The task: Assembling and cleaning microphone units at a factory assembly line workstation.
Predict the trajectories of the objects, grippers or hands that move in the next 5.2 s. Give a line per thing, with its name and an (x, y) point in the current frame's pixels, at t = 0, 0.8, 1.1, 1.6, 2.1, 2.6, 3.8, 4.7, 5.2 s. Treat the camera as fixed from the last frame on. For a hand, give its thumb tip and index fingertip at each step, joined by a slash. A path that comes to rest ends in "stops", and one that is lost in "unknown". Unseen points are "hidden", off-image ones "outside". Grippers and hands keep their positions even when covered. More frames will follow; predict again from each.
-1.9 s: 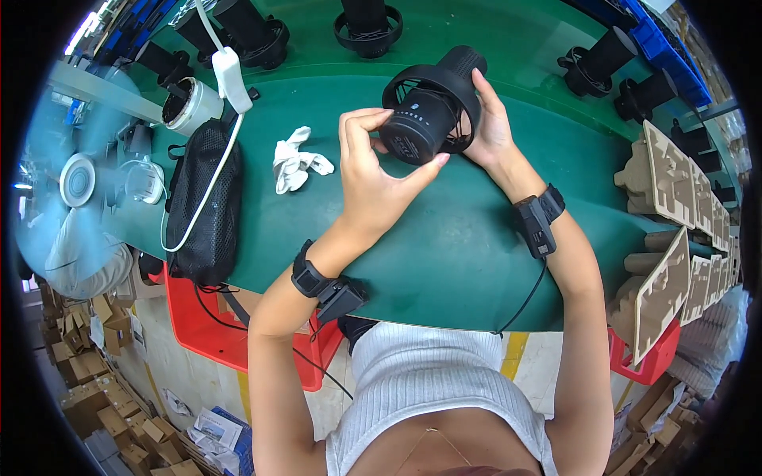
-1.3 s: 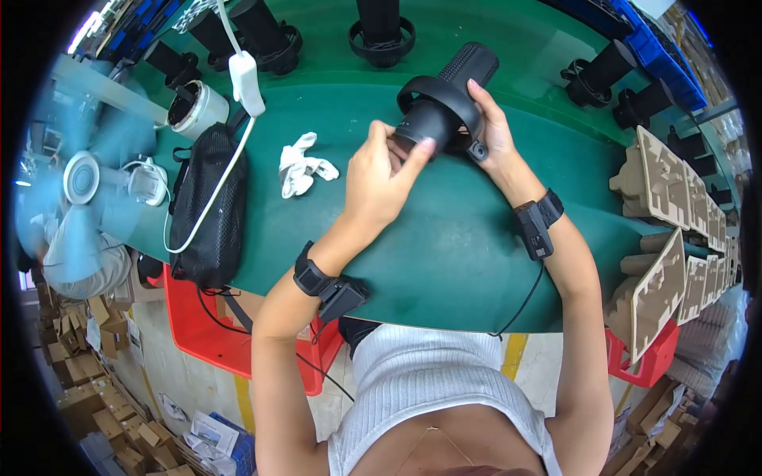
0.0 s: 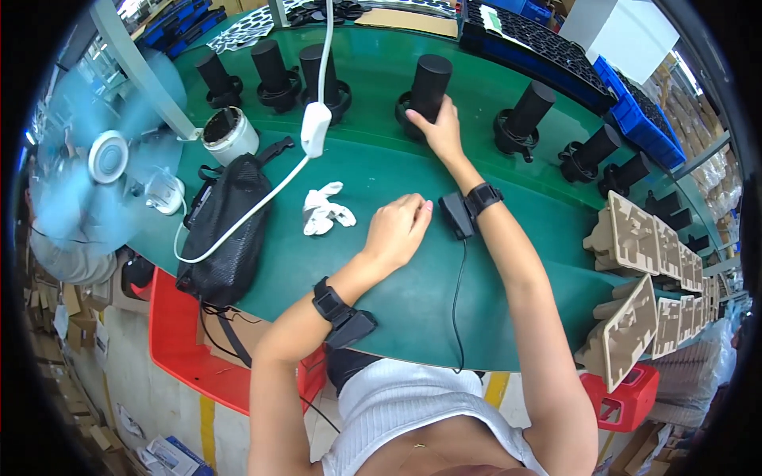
black microphone with ring mount: (425, 98) (449, 169) (450, 171) (448, 177) (452, 175) (453, 175) (453, 175) (504, 107) (519, 121)
left hand: (428, 204)/(421, 210) (427, 220)/(430, 177) (430, 221)/(431, 178) (439, 224)/(416, 181) (428, 220)/(437, 181) (434, 223)/(426, 183) (438, 212)/(410, 205) (433, 218)/(431, 216) (430, 215)/(427, 218)
right hand: (410, 109)/(435, 89) (462, 159)/(439, 154) (463, 159)/(441, 155) (465, 155)/(438, 157) (471, 152)/(440, 155) (474, 152)/(442, 155) (469, 157)/(447, 158) (493, 105)/(527, 95) (411, 89)/(450, 54)

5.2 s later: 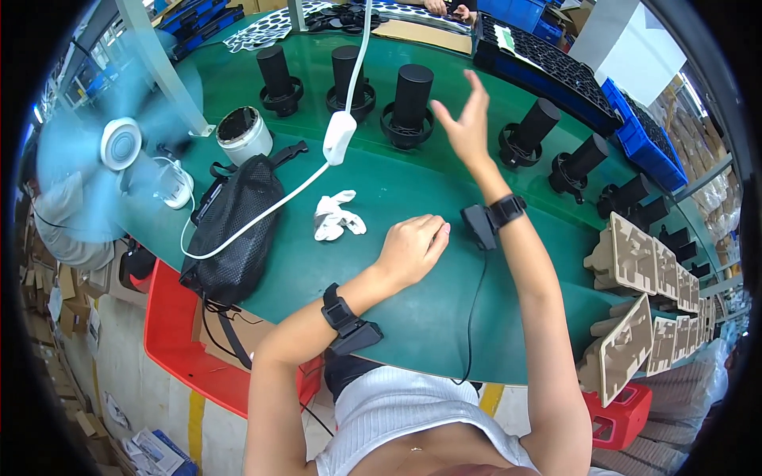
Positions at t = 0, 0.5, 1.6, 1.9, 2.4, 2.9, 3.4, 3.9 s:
black microphone with ring mount: (408, 108) (462, 137) (462, 189) (461, 189) (462, 191) (463, 190) (461, 190) (457, 186)
left hand: (444, 229)/(439, 231) (444, 231)/(445, 218) (449, 237)/(439, 189) (453, 238)/(438, 189) (454, 239)/(436, 189) (446, 236)/(447, 193) (450, 234)/(430, 189) (446, 227)/(426, 181)
right hand: (432, 103)/(473, 72) (461, 128)/(463, 127) (479, 172)/(452, 171) (479, 175)/(452, 174) (481, 176)/(454, 175) (482, 174)/(456, 172) (483, 171)/(455, 170) (477, 177)/(463, 175)

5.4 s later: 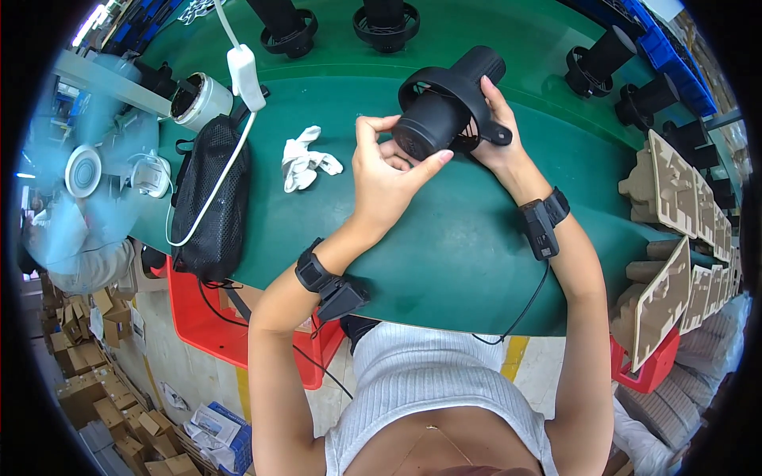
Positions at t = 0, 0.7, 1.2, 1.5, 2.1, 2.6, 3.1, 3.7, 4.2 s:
black microphone with ring mount: (448, 104) (454, 108) (544, 28) (556, 31) stops
black microphone with ring mount: (386, 18) (386, 18) (386, 18) (386, 18) (452, 31) (456, 100) stops
left hand: (446, 150)/(402, 125) (432, 133)/(422, 163) (439, 151)/(444, 166) (435, 157)/(436, 169) (429, 144)/(401, 102) (423, 155)/(427, 109) (436, 160)/(422, 109) (429, 137)/(408, 133) (442, 162)/(417, 101)
right hand: (482, 76)/(447, 81) (485, 73)/(445, 80) (533, 12)/(556, 12) outside (460, 14)/(450, 22) (486, 76)/(444, 81) (489, 75)/(448, 80) (492, 78)/(455, 81) (490, 74)/(441, 80)

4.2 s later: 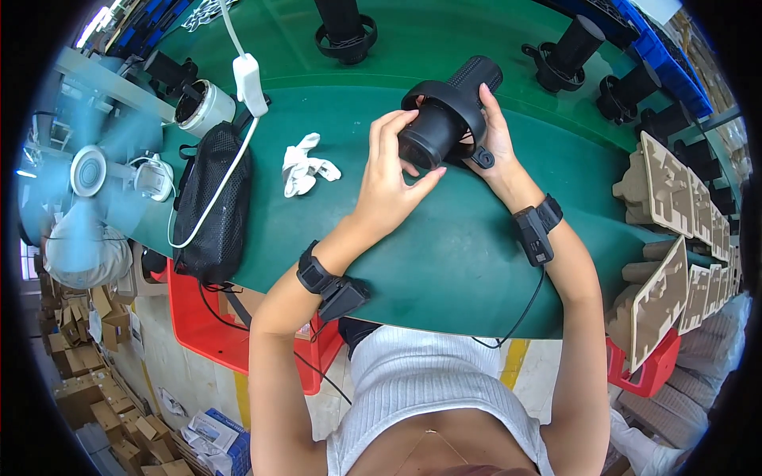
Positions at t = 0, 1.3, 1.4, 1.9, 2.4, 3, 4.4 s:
black microphone with ring mount: (448, 113) (438, 112) (437, 113) (462, 86) (525, 34) (548, 58) (548, 58)
black microphone with ring mount: (343, 27) (343, 27) (343, 27) (343, 27) (343, 27) (343, 27) (444, 112)
left hand: (437, 168)/(412, 109) (405, 128)/(407, 140) (380, 120)/(414, 151) (386, 131)/(425, 177) (422, 140)/(446, 177) (418, 141)/(441, 176) (440, 168)/(410, 117)
right hand: (484, 83)/(436, 89) (474, 86)/(440, 90) (475, 90)/(440, 92) (484, 71)/(473, 71) (510, 38)/(551, 23) outside (457, 106)/(446, 98)

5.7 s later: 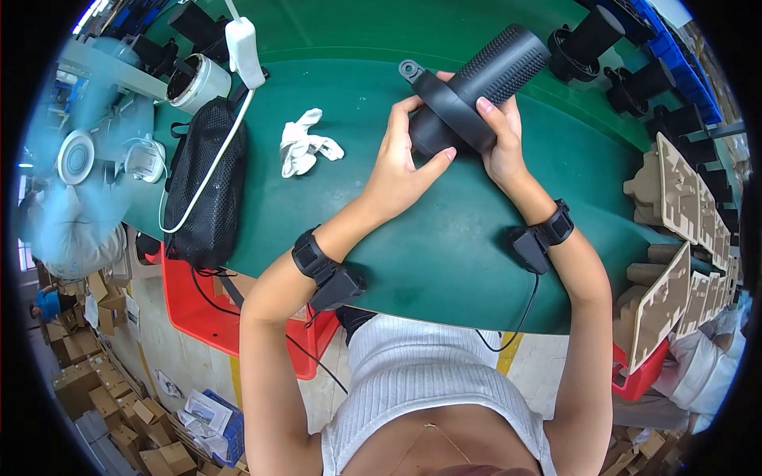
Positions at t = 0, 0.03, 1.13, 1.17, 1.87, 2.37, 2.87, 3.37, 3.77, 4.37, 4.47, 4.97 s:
black microphone with ring mount: (470, 98) (471, 97) (466, 93) (465, 94) (459, 95) (457, 95) (456, 97) (453, 113) (474, 122) (469, 130) (468, 129) (473, 122)
stained white cloth glove: (305, 144) (305, 144) (305, 144) (305, 144) (305, 144) (305, 144) (320, 156) (349, 148) (383, 145) (380, 151) (372, 152) (374, 147)
left hand: (453, 153)/(427, 97) (453, 152)/(428, 97) (415, 116)/(408, 110) (416, 117)/(408, 111) (372, 130)/(362, 103) (302, 174)/(284, 131) (319, 178)/(301, 144) (346, 173)/(326, 143) (385, 161)/(366, 133) (385, 145)/(382, 123) (377, 143)/(377, 129) (375, 139)/(362, 124)
right hand: (479, 95)/(475, 69) (479, 96)/(476, 69) (484, 81)/(473, 77) (484, 82)/(473, 77) (475, 85)/(467, 76) (473, 83)/(463, 72) (472, 83)/(463, 75) (475, 93)/(438, 84) (483, 87)/(429, 91) (482, 90)/(417, 107) (482, 91)/(416, 109) (490, 82)/(429, 98)

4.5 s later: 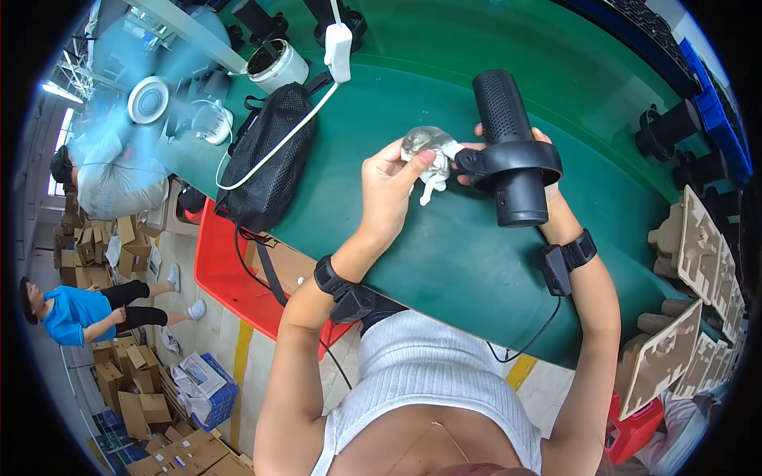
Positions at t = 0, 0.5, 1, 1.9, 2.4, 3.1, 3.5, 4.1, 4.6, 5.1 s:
black microphone with ring mount: (511, 151) (517, 147) (525, 155) (513, 151) (505, 150) (500, 152) (495, 156) stops
stained white cloth glove: (429, 156) (431, 153) (442, 164) (215, 192) (231, 78) (252, 73) (261, 61) (257, 66) (242, 73) (245, 72)
left hand: (434, 150)/(436, 139) (433, 147)/(424, 132) (437, 156)/(436, 137) (220, 170)/(217, 156) (236, 71)/(230, 66) (255, 63)/(244, 66) (267, 51)/(256, 61) (263, 53)/(259, 59) (236, 63)/(243, 61) (243, 59)/(244, 60)
right hand: (530, 122)/(471, 128) (539, 115)/(485, 121) (546, 122)/(488, 132) (536, 125)/(488, 123) (531, 125)/(487, 124) (523, 126)/(480, 126) (520, 129)/(475, 128) (514, 132)/(470, 134) stops

